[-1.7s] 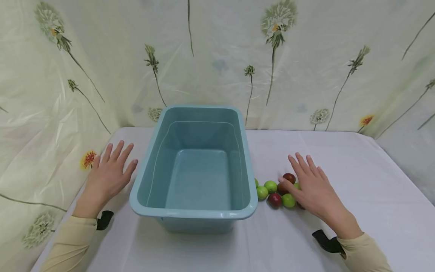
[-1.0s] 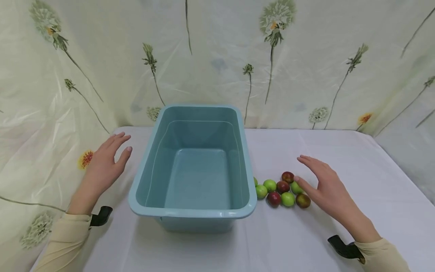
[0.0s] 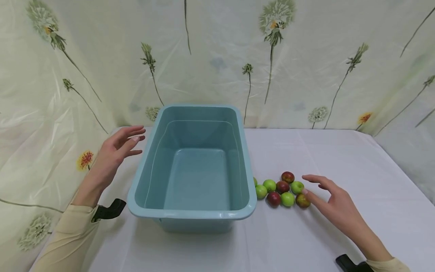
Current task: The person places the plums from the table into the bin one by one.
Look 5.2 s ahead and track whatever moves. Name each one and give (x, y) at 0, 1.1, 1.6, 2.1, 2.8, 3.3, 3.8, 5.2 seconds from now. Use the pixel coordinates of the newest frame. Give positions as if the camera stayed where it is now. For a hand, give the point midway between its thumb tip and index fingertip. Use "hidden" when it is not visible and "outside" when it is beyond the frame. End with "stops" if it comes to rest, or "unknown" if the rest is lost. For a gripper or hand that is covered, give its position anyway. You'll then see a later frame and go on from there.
red and yellow-green plum: (303, 201) (303, 201) (303, 199) (304, 199) (299, 190) (288, 183) (279, 173) (268, 146)
left hand: (152, 133) (163, 135) stops
right hand: (308, 182) (306, 195) (305, 196) (305, 196) (301, 187) (292, 181) (283, 171) (274, 145)

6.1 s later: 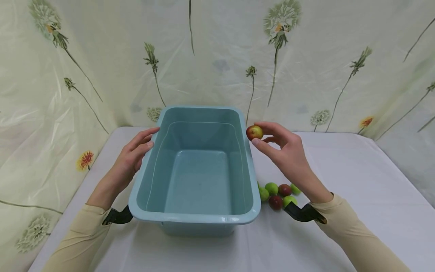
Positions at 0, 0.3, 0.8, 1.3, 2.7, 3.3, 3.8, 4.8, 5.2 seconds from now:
red and yellow-green plum: (255, 133) (245, 130) (228, 132) (216, 143) (218, 170) stops
right hand: (261, 133) (252, 131) (235, 134) (223, 146) (255, 137) (281, 149) (295, 158) (299, 164) (299, 168)

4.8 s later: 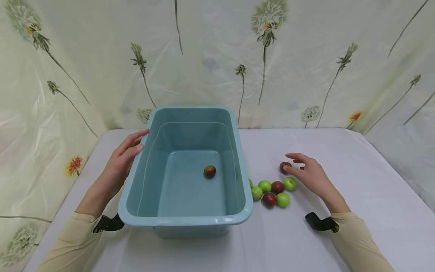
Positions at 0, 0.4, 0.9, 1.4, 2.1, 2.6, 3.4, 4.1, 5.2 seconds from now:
red plum: (285, 168) (285, 167) (286, 167) (284, 162) (279, 158) (276, 156) (266, 148) (254, 135) (212, 135)
right hand: (290, 160) (291, 164) (291, 165) (288, 160) (284, 157) (281, 155) (272, 147) (260, 135) (220, 136)

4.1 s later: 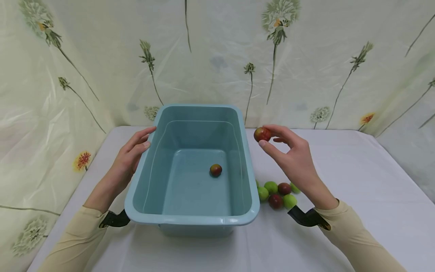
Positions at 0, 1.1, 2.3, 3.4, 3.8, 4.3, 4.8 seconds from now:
red plum: (262, 135) (219, 134) (209, 150) (168, 206) stops
right hand: (268, 135) (227, 136) (217, 154) (240, 140) (264, 144) (288, 159) (301, 172)

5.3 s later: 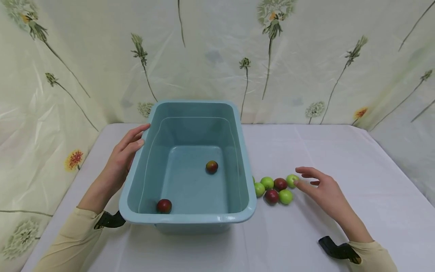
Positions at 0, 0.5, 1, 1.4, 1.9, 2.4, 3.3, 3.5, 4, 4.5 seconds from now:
green plum: (292, 181) (293, 181) (292, 181) (292, 177) (285, 171) (277, 161) (260, 137) (256, 132) (240, 123) (220, 123)
right hand: (301, 173) (297, 178) (297, 178) (296, 174) (289, 170) (283, 161) (267, 138) (264, 133) (249, 125) (231, 125)

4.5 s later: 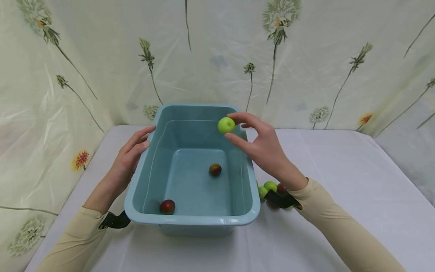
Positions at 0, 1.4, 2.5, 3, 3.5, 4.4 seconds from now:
green plum: (226, 125) (185, 168) stops
right hand: (236, 128) (214, 152) (246, 138) (271, 142) (287, 151) (297, 177)

